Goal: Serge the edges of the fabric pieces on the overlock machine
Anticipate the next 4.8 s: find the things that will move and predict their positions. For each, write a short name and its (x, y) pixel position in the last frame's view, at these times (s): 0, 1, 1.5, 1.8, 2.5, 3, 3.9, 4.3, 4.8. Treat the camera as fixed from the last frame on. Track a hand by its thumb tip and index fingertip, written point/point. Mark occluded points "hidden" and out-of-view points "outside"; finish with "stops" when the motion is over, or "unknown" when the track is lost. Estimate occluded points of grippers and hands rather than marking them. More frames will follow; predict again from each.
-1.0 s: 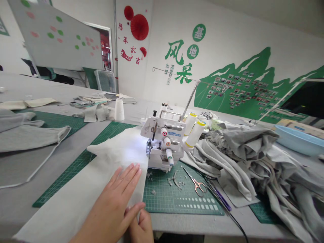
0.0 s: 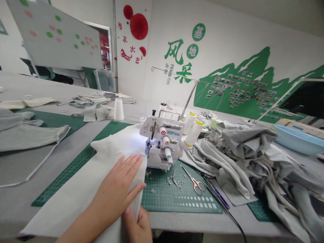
pale gray-white fabric piece: (95, 175) (99, 173) (100, 172) (102, 169) (104, 167) (105, 164) (109, 161) (110, 158) (112, 154)
left hand: (143, 181)/(144, 160) (145, 174)/(144, 154) (139, 202)/(142, 173) (142, 195)/(143, 167) (145, 187)/(144, 162) (145, 182)/(145, 159) (139, 194)/(143, 165) (138, 188)/(144, 162) (139, 183)/(144, 162)
right hand: (128, 207)/(123, 204) (129, 206)/(122, 206) (132, 204)/(124, 207) (134, 199)/(123, 200) (136, 194)/(125, 198) (136, 188)/(124, 191) (129, 190)/(120, 190) (125, 194)/(118, 193) (121, 195)/(110, 206)

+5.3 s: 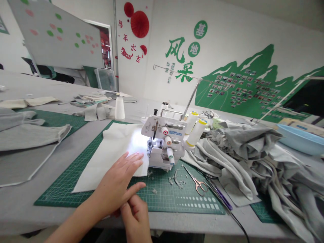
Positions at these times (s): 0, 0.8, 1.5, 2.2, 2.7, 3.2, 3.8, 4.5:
pale gray-white fabric piece: (114, 152) (114, 148) (116, 145) (116, 139) (117, 134) (116, 134) (114, 134) (112, 134)
rose-gold scissors: (197, 182) (197, 182) (197, 182) (197, 182) (197, 182) (197, 182) (194, 181) (187, 181)
left hand: (142, 180)/(145, 164) (143, 175)/(145, 158) (145, 170)/(146, 153) (141, 154)/(146, 149) (140, 149)/(146, 146) (142, 147)/(146, 144) (141, 144)/(145, 142) (145, 138)/(142, 141)
right hand: (121, 197)/(112, 210) (120, 199)/(110, 205) (120, 200)/(112, 202) (192, 191)/(189, 184) (215, 198)/(216, 194) (214, 195)/(216, 191) (203, 190)/(195, 184) (199, 188)/(193, 186)

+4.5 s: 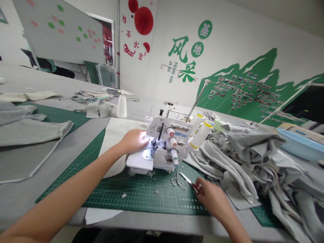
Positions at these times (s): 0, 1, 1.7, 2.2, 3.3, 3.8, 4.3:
pale gray-white fabric piece: (116, 134) (116, 135) (116, 136) (115, 136) (113, 157) stops
rose-gold scissors: (191, 184) (192, 188) (189, 188) (188, 189) (153, 158) (152, 155) (150, 156)
left hand: (150, 138)/(146, 141) (147, 147)/(145, 149) (149, 144)/(146, 147) (149, 143)/(146, 146) (143, 148)/(141, 150) (141, 148)/(142, 144) (142, 147)/(143, 150)
right hand: (202, 191)/(196, 188) (189, 193)/(187, 185) (184, 193)/(184, 187) (183, 193)/(183, 188) (149, 151)/(149, 170) (143, 148)/(145, 163) (141, 152)/(146, 164)

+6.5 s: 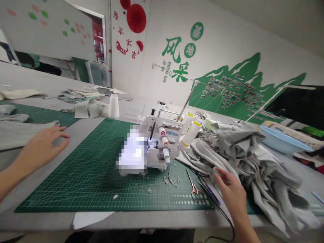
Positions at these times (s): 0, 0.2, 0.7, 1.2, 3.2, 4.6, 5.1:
gray fabric piece with white edging: (218, 158) (218, 158) (218, 158) (218, 158) (225, 150) hidden hidden
left hand: (76, 142)/(77, 142) (88, 152)/(88, 153) (87, 151)/(88, 153) (86, 152)/(88, 151) (86, 153)/(87, 151) (83, 148)/(83, 146) (87, 165)/(91, 157)
right hand: (216, 172)/(216, 169) (225, 152)/(230, 145) (247, 133)/(247, 141) (238, 142)/(238, 142) (236, 145)/(236, 139) unknown

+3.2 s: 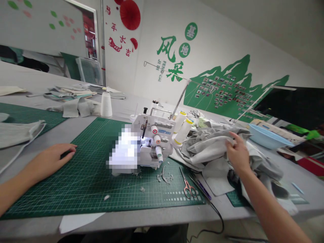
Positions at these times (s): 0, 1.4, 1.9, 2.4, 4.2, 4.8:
gray fabric piece with white edging: (215, 147) hidden hidden (143, 226) (56, 199) (59, 201)
left hand: (75, 153)/(76, 151) (71, 148)/(72, 146) (73, 166)/(79, 158) (150, 201)/(146, 205) unknown

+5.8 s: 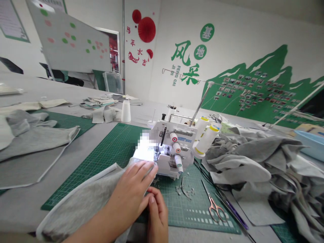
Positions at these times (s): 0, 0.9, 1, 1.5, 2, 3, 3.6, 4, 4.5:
gray fabric piece with white edging: (91, 202) (93, 203) (93, 204) (93, 201) (115, 206) (115, 209) (112, 221) (112, 218) (110, 209)
left hand: (145, 188)/(159, 170) (149, 187)/(160, 168) (150, 186)/(160, 166) (148, 195)/(158, 183) (160, 117)/(166, 131) (152, 142)/(149, 144) (153, 181)/(156, 164) (150, 184)/(158, 167) (147, 175)/(154, 168)

